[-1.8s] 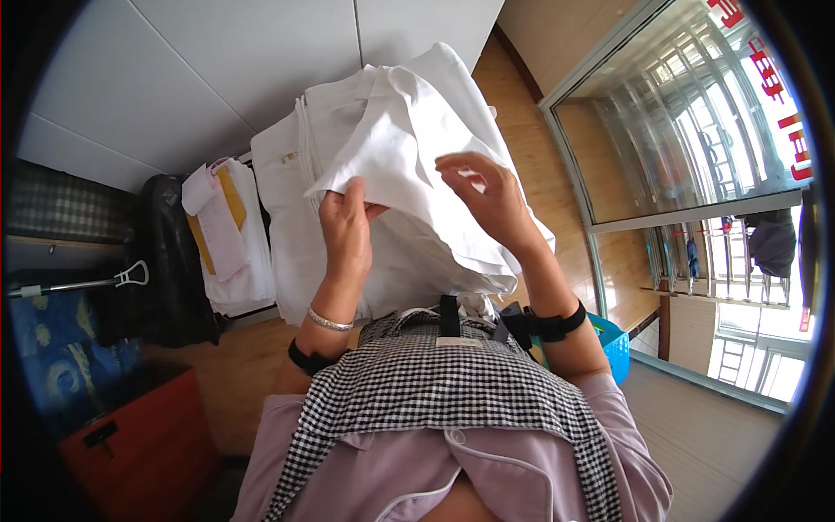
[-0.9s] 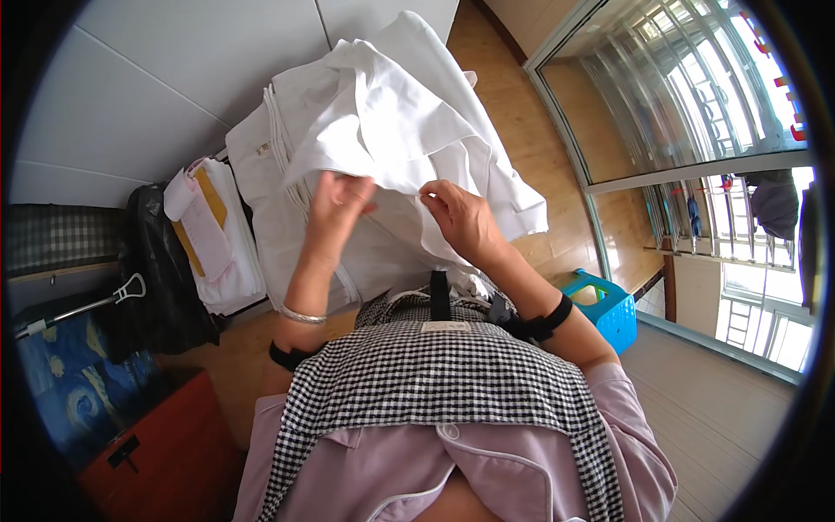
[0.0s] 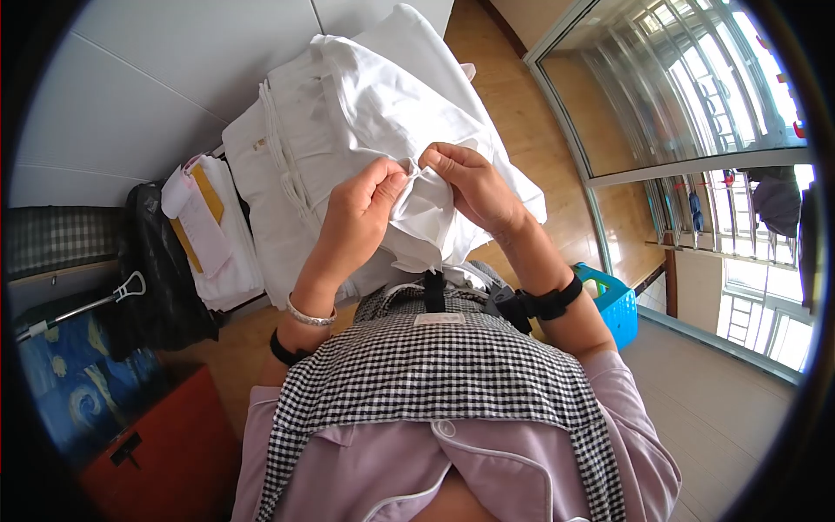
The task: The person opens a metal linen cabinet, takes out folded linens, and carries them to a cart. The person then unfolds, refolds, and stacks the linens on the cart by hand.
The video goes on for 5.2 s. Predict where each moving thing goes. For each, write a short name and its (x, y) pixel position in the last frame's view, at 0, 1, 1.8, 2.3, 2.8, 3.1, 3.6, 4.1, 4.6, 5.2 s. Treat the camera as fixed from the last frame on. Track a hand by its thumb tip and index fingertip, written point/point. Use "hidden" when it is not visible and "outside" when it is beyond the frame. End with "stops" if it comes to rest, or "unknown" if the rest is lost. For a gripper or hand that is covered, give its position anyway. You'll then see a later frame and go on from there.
white linen cloth: (411, 144) (414, 144) (368, 156) (381, 158) (382, 146) (386, 147) (386, 147) (378, 153) (373, 146) (352, 139)
left hand: (403, 172)/(401, 182) (371, 154)/(394, 173) (308, 176)/(321, 171) (327, 206)/(325, 193) (349, 208)/(344, 208) (357, 216)/(354, 222) (368, 220)/(366, 237) (302, 196)/(302, 196) (224, 111)/(231, 105) (300, 170)/(320, 177)
right hand: (429, 150)/(414, 166) (450, 121)/(456, 151) (481, 179)/(495, 207) (443, 216)/(459, 218) (349, 188)/(352, 189) (360, 208)/(362, 200) (367, 206)/(365, 208) (450, 164)/(441, 142) (426, 148)/(423, 117) (377, 23)/(356, 34)

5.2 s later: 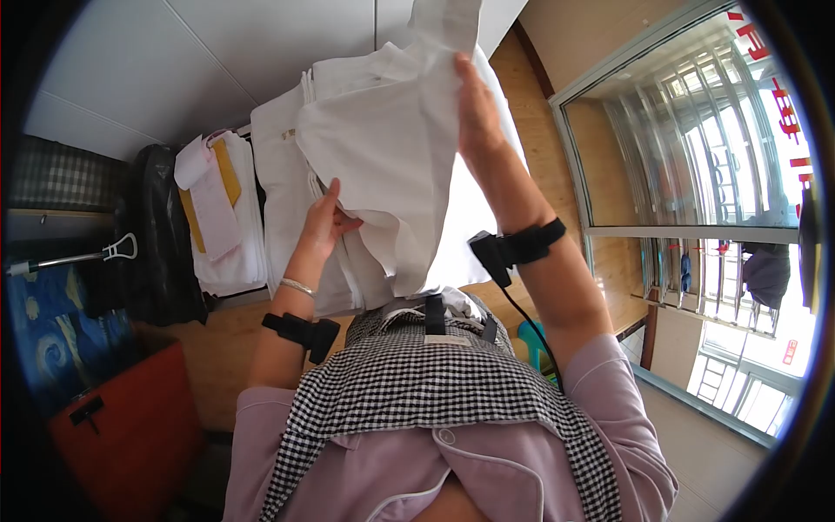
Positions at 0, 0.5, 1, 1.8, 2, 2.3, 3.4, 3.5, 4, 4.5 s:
white linen cloth: (398, 157) (414, 168) (439, 166) (425, 154) (417, 167) (434, 164) (429, 167) (432, 168) (442, 180) (424, 191)
left hand: (335, 174)/(350, 184) (327, 177)/(335, 175) (364, 99)/(361, 85) (346, 104)/(346, 97) (337, 147)/(337, 151) (371, 117)/(365, 120) (369, 239)/(360, 240) (366, 247)/(363, 246) (371, 269)/(366, 269) (340, 222)/(332, 217)
right hand: (457, 52)/(428, 55) (424, 272)/(432, 240) (437, 262)/(441, 238) (430, 292)/(429, 270) (462, 261)/(467, 245) (545, 207)/(556, 211) (585, 215)/(571, 206) (588, 214)/(575, 205) (615, 209)/(601, 191) (420, 287)/(402, 269)

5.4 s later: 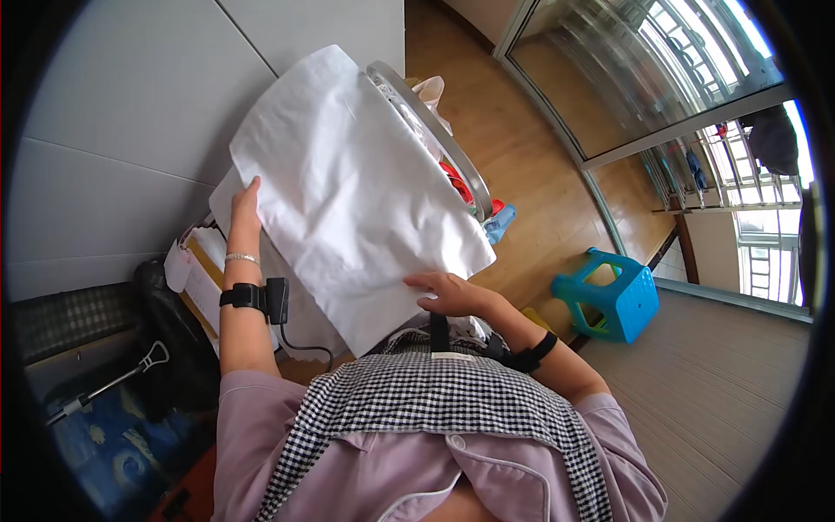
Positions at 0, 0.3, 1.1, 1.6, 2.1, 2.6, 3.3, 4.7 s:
white linen cloth: (359, 196) (348, 202) (353, 211) (356, 213) (354, 205) (353, 199) (348, 200) (359, 204)
left hand: (260, 172)/(263, 177) (286, 214)/(282, 215) (318, 262)/(318, 258) (311, 257)/(313, 256) (309, 254)/(312, 255) (259, 176)/(268, 179) (276, 206)/(262, 199) (405, 301)/(374, 286)
right hand: (423, 299)/(409, 279) (447, 244)/(449, 223) (455, 238)/(475, 225) (450, 233)/(452, 230) (471, 234)/(476, 234) (458, 229)/(480, 231) (462, 228)/(478, 233) (476, 252)/(481, 248)

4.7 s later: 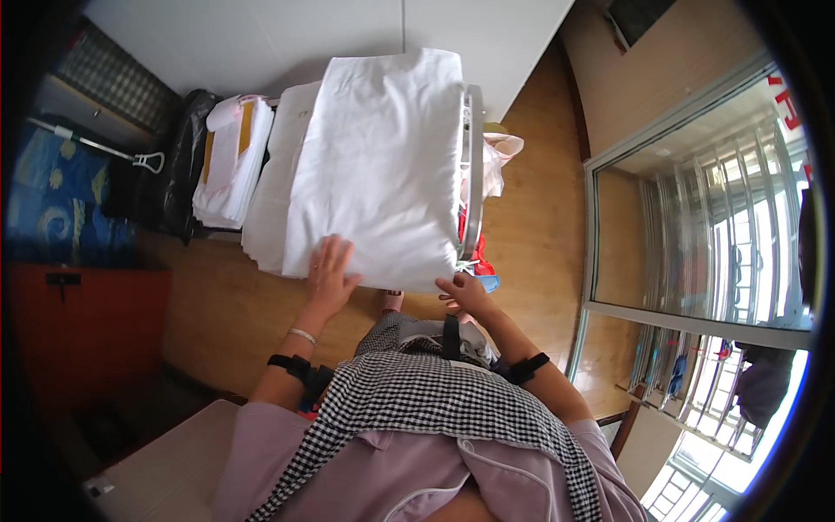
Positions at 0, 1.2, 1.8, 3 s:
white linen cloth: (382, 172) (360, 188) (375, 186) (371, 177)
left hand: (355, 269)/(342, 238) (295, 279)/(302, 273) (314, 281)/(320, 283) (301, 228)/(299, 214)
right hand: (438, 279)/(446, 283) (427, 300)/(430, 305) (430, 291)/(432, 299) (426, 227)/(453, 207)

